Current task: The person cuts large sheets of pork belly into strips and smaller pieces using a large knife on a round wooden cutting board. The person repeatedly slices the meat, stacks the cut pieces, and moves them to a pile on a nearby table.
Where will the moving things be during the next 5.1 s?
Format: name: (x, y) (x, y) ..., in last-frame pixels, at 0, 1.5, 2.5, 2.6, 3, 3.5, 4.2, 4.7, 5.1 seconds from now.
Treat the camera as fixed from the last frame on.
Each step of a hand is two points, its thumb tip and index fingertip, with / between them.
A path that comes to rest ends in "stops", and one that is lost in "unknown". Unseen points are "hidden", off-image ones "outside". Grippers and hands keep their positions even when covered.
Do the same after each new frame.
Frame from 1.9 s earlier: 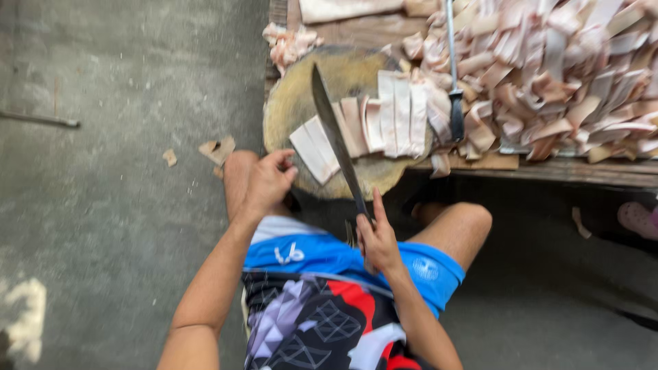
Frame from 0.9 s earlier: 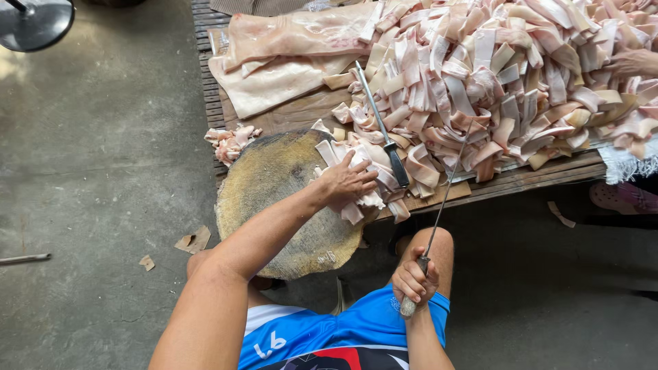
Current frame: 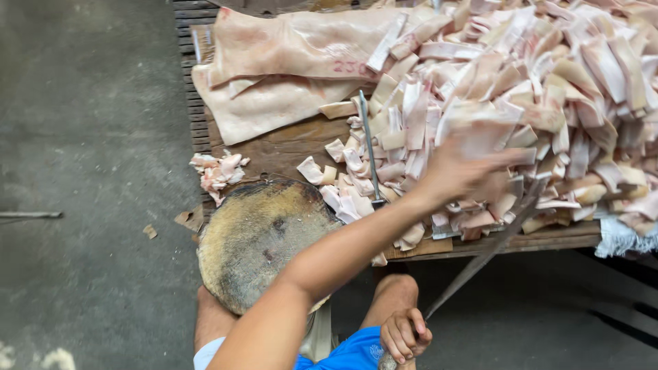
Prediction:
large machete-style knife: (475, 265) (498, 244) (476, 286) (484, 260) (440, 244) (330, 229) outside (340, 227) (328, 219)
long sheet of pork belly: (314, 46) (348, 79) (327, 214) (327, 200) (319, 173) (298, 205) (291, 201) (299, 197) (288, 229)
left hand: (518, 163)/(505, 133) (336, 86)/(347, 75) (207, 262)/(245, 229) (195, 255)/(237, 226) (261, 224)/(266, 222) (223, 259)/(222, 238) (222, 255)/(207, 229) (220, 244)/(218, 223) (195, 278)/(190, 268)
right hand: (415, 328)/(411, 328) (420, 326)/(417, 326) (443, 310)/(439, 310) (435, 302)/(429, 299) (417, 315)/(400, 300) (366, 308)/(372, 278) outside (375, 299)/(375, 273) (361, 284)/(360, 260)

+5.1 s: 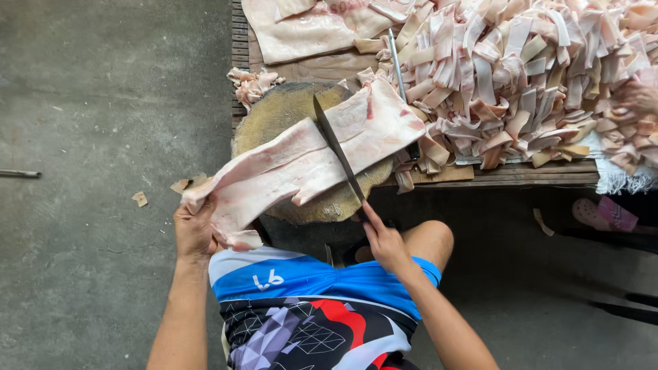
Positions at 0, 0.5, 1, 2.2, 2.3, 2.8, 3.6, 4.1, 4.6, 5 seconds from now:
large machete-style knife: (342, 159) (340, 153) (340, 167) (321, 156) (322, 159) (346, 141) (327, 144) (531, 180) (336, 156) (307, 152)
long sheet of pork belly: (308, 162) (304, 165) (301, 166) (302, 154) (297, 160) (272, 180) (288, 171) (281, 171) (272, 182) (270, 185)
left hand: (213, 196)/(211, 187) (217, 211)/(212, 194) (209, 200)/(206, 186) (222, 184)/(216, 171) (219, 182)/(213, 168) (214, 187)/(214, 179) (252, 183)/(250, 175) (248, 180)/(238, 169) (249, 187)/(242, 175) (249, 186)/(246, 177)
right hand: (366, 227)/(367, 199) (363, 229)/(366, 202) (360, 236)/(362, 213) (348, 226)/(346, 203) (355, 225)/(352, 202) (369, 250)/(376, 221) (349, 223)/(353, 199) (414, 255)/(418, 221) (362, 224)/(365, 199) (337, 230)/(338, 201)

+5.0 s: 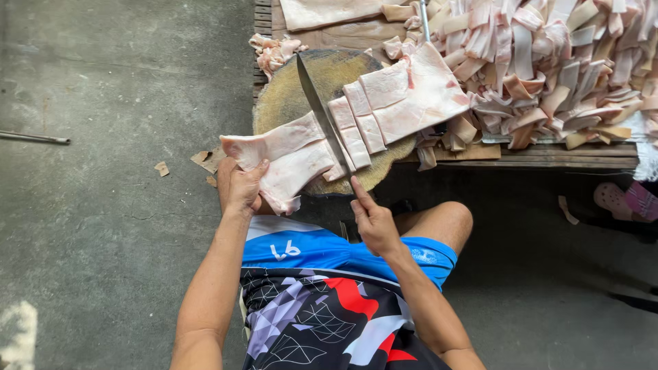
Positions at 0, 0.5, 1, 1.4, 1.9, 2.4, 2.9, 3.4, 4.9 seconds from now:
large machete-style knife: (326, 125) (323, 143) (344, 135) (340, 149) (315, 145) (371, 150) (365, 152) (357, 140) (375, 148)
long sheet of pork belly: (288, 159) (285, 160) (285, 123) (263, 166) (268, 170) (299, 84) stops
small pork scrap: hidden hidden hidden (323, 149) (323, 149) (323, 149) (320, 159) (316, 169) (320, 168)
left hand: (267, 160)/(264, 151) (266, 160)/(257, 150) (266, 131)/(263, 118) (249, 175)/(236, 163) (258, 181)/(244, 167) (284, 96)/(268, 85) (335, 148)/(333, 144) (312, 169)/(313, 158) (338, 164)/(312, 145)
right hand: (353, 206)/(356, 177) (350, 213)/(348, 192) (367, 201)/(371, 178) (361, 216)/(366, 190) (340, 217)/(345, 189) (376, 205)/(377, 185) (374, 207)/(370, 190) (364, 215)/(370, 191) (377, 228)/(389, 202)

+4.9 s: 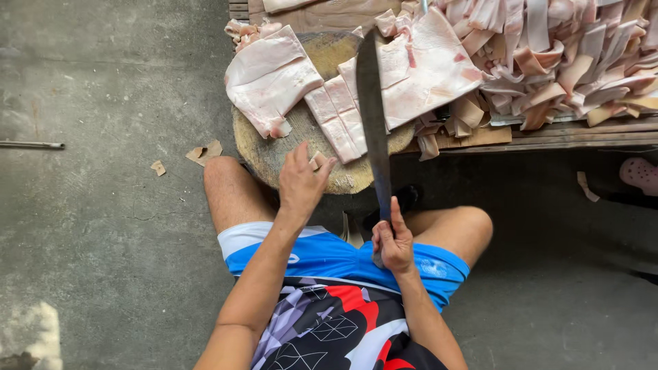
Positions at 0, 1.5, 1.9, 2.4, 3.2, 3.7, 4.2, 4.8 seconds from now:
large machete-style knife: (376, 139) (424, 124) (435, 123) (383, 141) (386, 136) (385, 141) (345, 134) (332, 149)
long sheet of pork belly: (270, 79) (270, 79) (270, 79) (281, 76) (292, 77) (295, 90) (306, 99) (300, 98)
bunch of pork strips: (339, 115) (348, 96) hidden hidden hidden hidden hidden hidden
left hand: (335, 160)/(305, 140) (355, 105)/(328, 65) outside (270, 83)/(247, 78) (302, 141)/(300, 112) (307, 112)/(312, 108) (326, 147)/(316, 130) (321, 144)/(312, 144)
right hand: (381, 226)/(394, 198) (406, 201)/(425, 177) (417, 201)/(435, 178) (396, 196)/(398, 173) (399, 191)/(394, 173) (395, 197)/(393, 178) (358, 216)/(367, 189) (356, 226)/(363, 200)

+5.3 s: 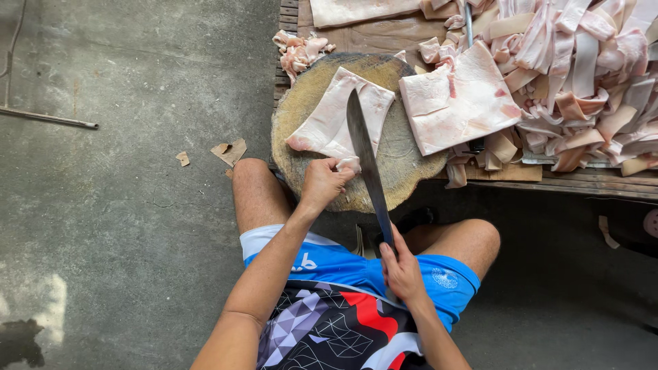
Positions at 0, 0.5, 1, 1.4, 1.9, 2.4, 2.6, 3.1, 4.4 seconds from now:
large machete-style knife: (371, 177) (383, 201) (382, 198) (380, 194) (379, 200) (363, 192) (352, 190) (331, 164) (410, 191)
long sheet of pork belly: (341, 118) (346, 121) (352, 120) (351, 119) (349, 129) (357, 119) (357, 118) (358, 114) (371, 128)
small fat trimming: (347, 164) (306, 43) hidden hidden hidden hidden hidden hidden hidden
left hand: (352, 169)/(350, 172) (312, 52)/(312, 49) (316, 150)/(305, 142) (307, 146)/(304, 143) (299, 142)/(302, 143) (307, 140)/(305, 138) (308, 141)/(310, 144) (303, 148)/(301, 146) (348, 160)/(345, 158)
right hand: (383, 248)/(388, 222) (401, 275)/(404, 248) (401, 271)/(403, 248) (399, 269)/(401, 248) (396, 268)/(397, 247) (392, 264)/(390, 236) (384, 257)/(380, 231) (355, 218)/(352, 199) (422, 245)/(420, 225)

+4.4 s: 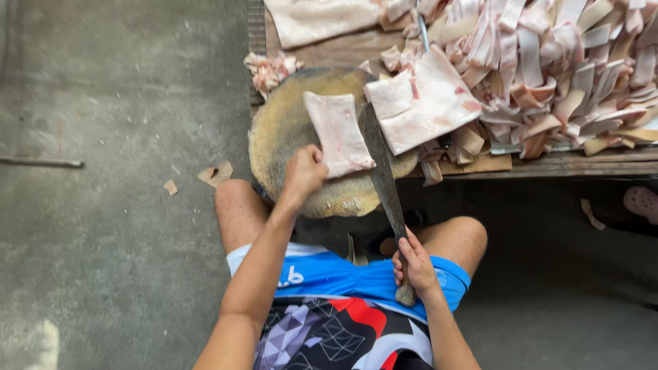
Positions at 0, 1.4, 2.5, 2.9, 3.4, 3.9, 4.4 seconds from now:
large machete-style knife: (386, 190) (351, 153) (400, 113) (356, 161) (347, 137) (475, 114) (345, 145)
long sheet of pork belly: (339, 134) (323, 165) (322, 155) (322, 163) (327, 156) (327, 152) (322, 164)
left hand: (322, 166)/(319, 164) (290, 147)/(287, 141) (299, 177)/(295, 165) (306, 182)/(302, 167) (309, 160)/(308, 157) (308, 160)/(308, 156) (311, 168)/(311, 167)
right hand: (401, 241)/(399, 222) (368, 222)/(371, 198) (395, 249)/(418, 224) (368, 227)/(372, 204) (364, 226)/(369, 201) (408, 248)/(392, 240) (363, 225)/(368, 200)

